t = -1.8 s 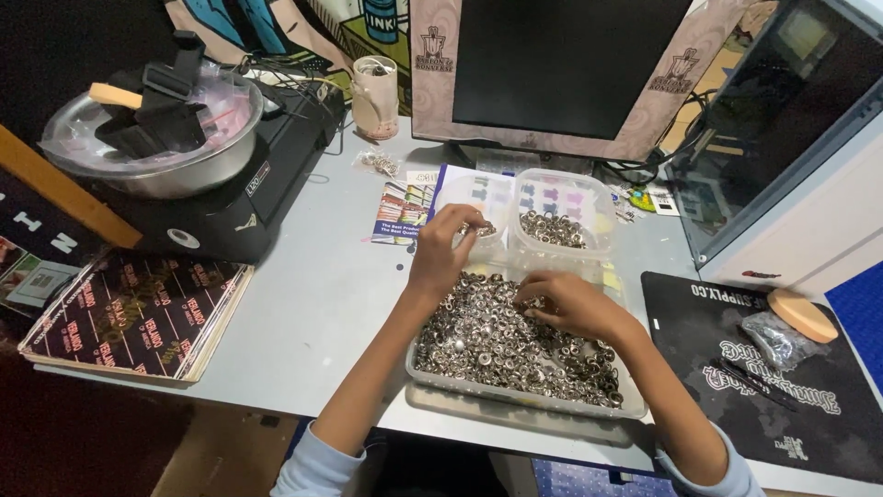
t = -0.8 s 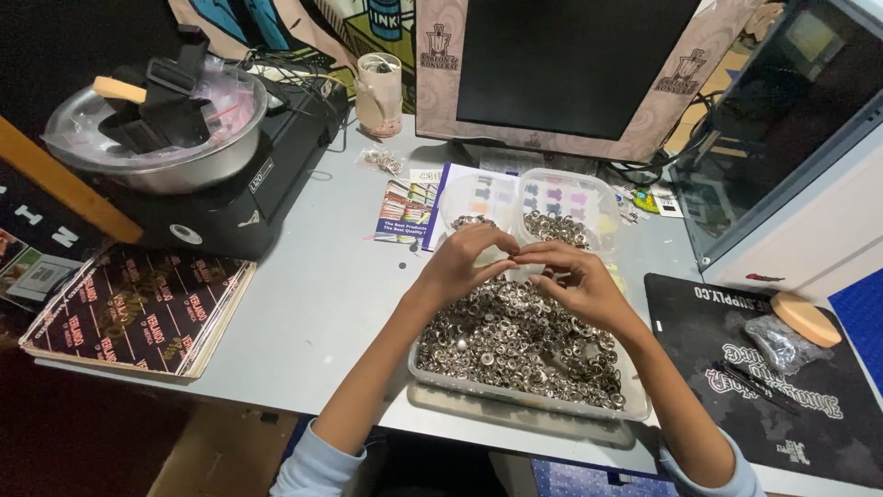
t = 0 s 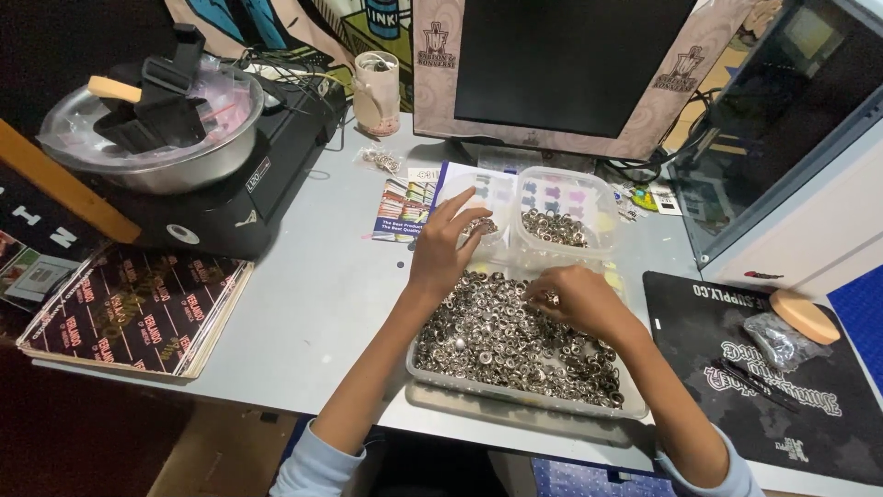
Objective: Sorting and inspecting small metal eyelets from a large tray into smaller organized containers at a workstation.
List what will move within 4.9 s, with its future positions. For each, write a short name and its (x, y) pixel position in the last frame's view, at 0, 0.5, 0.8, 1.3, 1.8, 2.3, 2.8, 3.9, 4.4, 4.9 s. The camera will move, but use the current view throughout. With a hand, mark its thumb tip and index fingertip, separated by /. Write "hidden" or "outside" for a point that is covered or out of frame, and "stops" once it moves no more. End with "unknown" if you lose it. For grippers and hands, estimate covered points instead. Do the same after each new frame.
small silver eyelet: hidden (533, 303) (524, 283) (520, 272) (488, 228) hidden hidden hidden hidden hidden
small silver eyelet: hidden hidden hidden hidden hidden hidden (532, 298) (523, 276) stops
left hand: (483, 229)/(489, 213) (504, 250)/(510, 240) (515, 275)/(520, 264) (512, 274)/(517, 269) (490, 228)/(491, 209) (502, 245)/(504, 236) (505, 250)/(506, 246) (516, 276)/(520, 266) (514, 278)/(516, 270) (518, 283)/(520, 273)
right hand: (536, 307)/(525, 300) (543, 313)/(527, 300) (533, 292)/(521, 281) (531, 284)/(526, 271) (543, 309)/(520, 297) (542, 313)/(529, 307) (539, 304)/(525, 298) (527, 281)/(521, 267) stops

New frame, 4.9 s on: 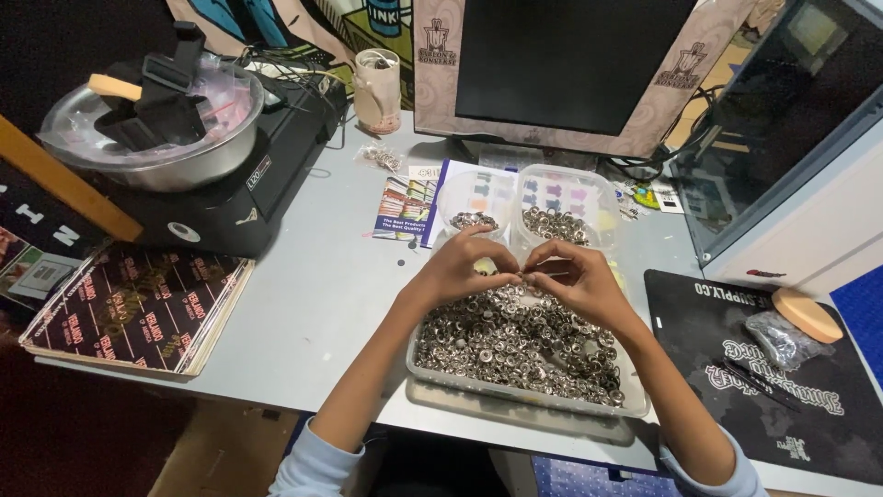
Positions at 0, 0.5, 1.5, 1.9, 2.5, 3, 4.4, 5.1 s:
small silver eyelet: (521, 276) (483, 225) hidden hidden hidden hidden hidden hidden
small silver eyelet: hidden hidden (517, 266) (522, 266) (482, 214) hidden hidden hidden
small silver eyelet: hidden hidden hidden hidden hidden (527, 304) (518, 269) (510, 281)
small silver eyelet: hidden hidden hidden hidden hidden hidden (505, 323) (559, 239)
left hand: (518, 281)/(520, 271) (479, 229)/(488, 217) (513, 273)/(521, 258) (515, 269)/(517, 258) (479, 223)/(487, 209) (494, 237)/(500, 223) (511, 272)/(515, 266) (506, 286)/(512, 280)
right hand: (531, 281)/(526, 266) (519, 317)/(507, 308) (530, 276)/(517, 262) (531, 279)/(521, 254) (534, 307)/(529, 299) (530, 305)/(522, 293) (513, 328)/(499, 317) (559, 247)/(562, 234)

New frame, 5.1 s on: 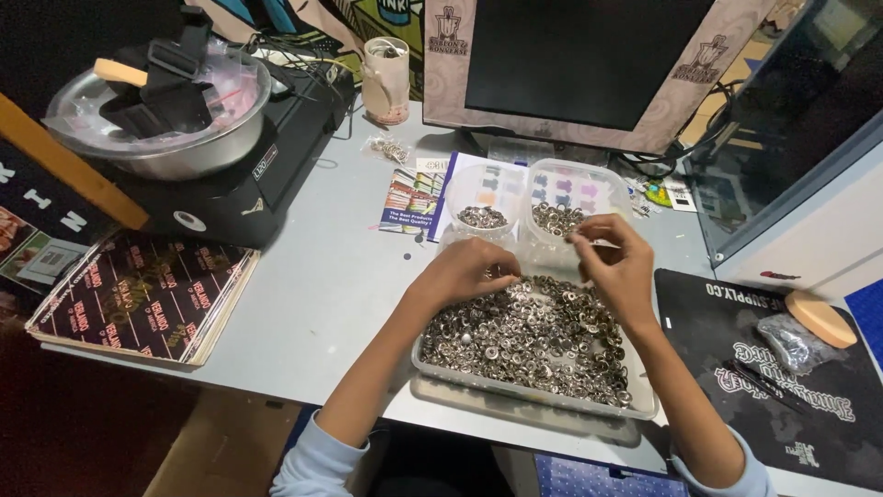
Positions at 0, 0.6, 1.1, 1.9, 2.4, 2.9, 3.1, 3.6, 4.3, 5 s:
small silver eyelet: (519, 277) (517, 278) (520, 279) (518, 278) (529, 283) (510, 237) (502, 224) hidden hidden hidden
small silver eyelet: hidden hidden hidden hidden hidden hidden hidden (539, 284) (520, 260) hidden
left hand: (514, 283)/(520, 277) (513, 283)/(518, 278) (513, 284)/(518, 278) (512, 283)/(518, 279) (521, 285)/(524, 280) (508, 244)/(508, 237) (499, 233)/(500, 221) (505, 241)/(514, 225) (513, 264)/(519, 248) (517, 265)/(524, 245)
right hand: (570, 245)/(574, 232) (518, 342)/(515, 324) (535, 313)/(529, 305) (537, 325)/(529, 314) (536, 288)/(533, 280) (540, 305)/(528, 294) (541, 313)/(523, 303) (545, 292)/(532, 282) (538, 279)/(524, 264) (547, 293)/(528, 284)

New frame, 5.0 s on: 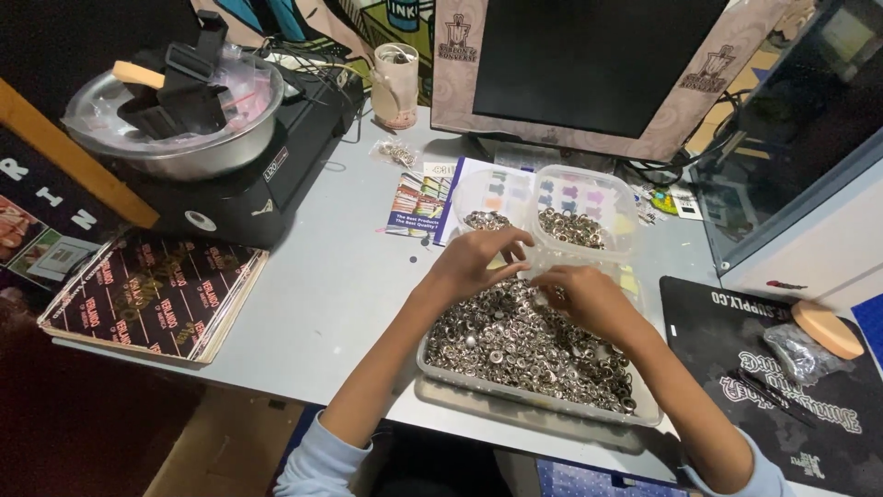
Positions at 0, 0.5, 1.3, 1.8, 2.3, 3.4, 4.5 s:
small silver eyelet: hidden (537, 292) (572, 246) hidden hidden hidden hidden
small silver eyelet: hidden hidden hidden hidden (517, 291) (485, 213) hidden
small silver eyelet: hidden hidden hidden hidden hidden (546, 315) (539, 270)
left hand: (523, 269)/(530, 249) (508, 292)/(518, 282) (497, 303)/(505, 301) (500, 304)/(507, 294) (510, 298)/(518, 288) (485, 219)/(483, 215) (529, 277)/(536, 263)
right hand: (552, 298)/(534, 288) (548, 304)/(534, 292) (578, 253)/(569, 239) (544, 321)/(537, 310) (548, 316)/(533, 304) (546, 324)/(543, 313) (552, 280)/(547, 274)

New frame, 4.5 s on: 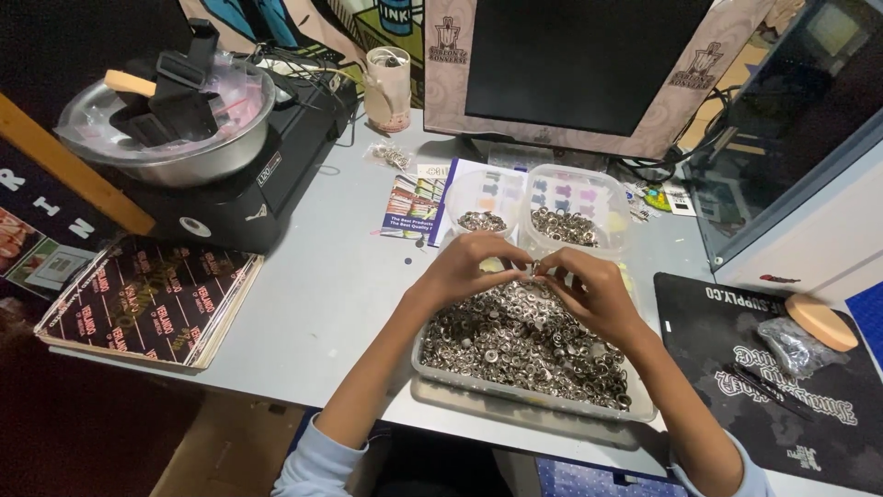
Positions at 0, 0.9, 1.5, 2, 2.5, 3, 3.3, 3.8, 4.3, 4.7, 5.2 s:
small silver eyelet: (533, 269) (507, 235) (489, 217) hidden hidden hidden hidden hidden hidden hidden hidden
small silver eyelet: hidden hidden hidden (539, 297) (529, 282) (480, 216) hidden hidden hidden hidden hidden
small silver eyelet: hidden hidden hidden hidden hidden hidden (520, 358) (536, 296) (532, 286) (531, 277) (529, 288)
left hand: (523, 277)/(530, 262) (505, 244)/(508, 236) (491, 218)/(491, 194) (520, 272)/(524, 262) (525, 285)/(529, 276) (481, 213)/(479, 189) (490, 219)/(490, 196) (502, 237)/(506, 228) (504, 246)/(510, 239) (522, 281)/(527, 273) (522, 289)/(530, 282)
right hand: (545, 279)/(540, 273) (545, 283)/(534, 275) (548, 317)/(535, 305) (545, 303)/(534, 293) (536, 289)/(530, 281) (507, 349)/(491, 329) (518, 364)/(514, 346) (544, 306)/(533, 285) (542, 297)/(524, 281) (539, 288)/(535, 268) (538, 298)/(544, 256)

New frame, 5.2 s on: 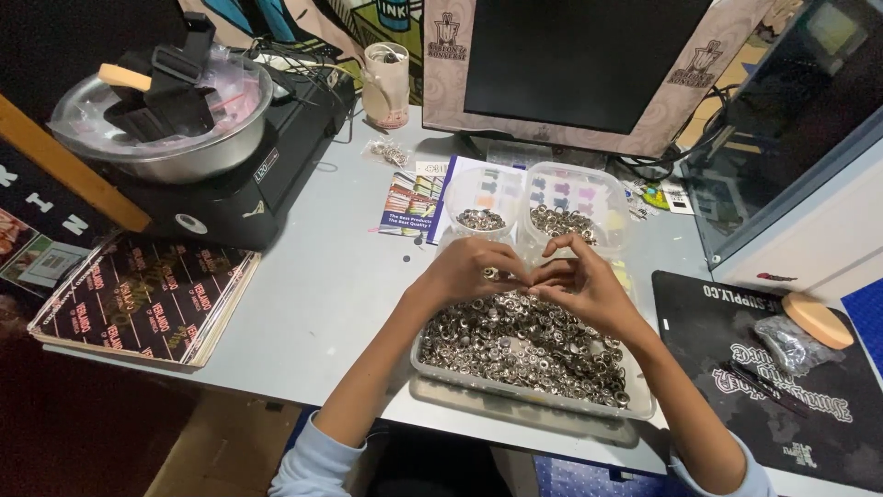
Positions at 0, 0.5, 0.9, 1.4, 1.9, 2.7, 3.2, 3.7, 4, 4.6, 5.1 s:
small silver eyelet: (528, 287) (500, 234) hidden hidden hidden hidden hidden hidden hidden hidden hidden
small silver eyelet: hidden hidden hidden hidden (527, 322) (547, 269) (540, 272) hidden hidden hidden hidden
small silver eyelet: hidden hidden hidden hidden hidden hidden hidden hidden (525, 297) (528, 279) (564, 245)
left hand: (521, 288)/(529, 281) (499, 244)/(505, 233) (489, 225)/(498, 203) (495, 235)/(502, 228) (499, 244)/(508, 239) (521, 285)/(523, 277) (518, 274)/(521, 270) (516, 272)/(520, 270) (514, 281)/(521, 279) (517, 285)/(524, 280) (515, 278)/(521, 273)
right hand: (537, 296)/(543, 254) (529, 329)/(521, 323) (532, 339)/(521, 331) (537, 326)/(520, 313) (529, 326)/(516, 313) (554, 274)/(543, 266) (546, 279)/(537, 271) (533, 322)/(513, 312) (532, 307)/(519, 297) (535, 291)/(525, 272) (567, 257)/(558, 243)

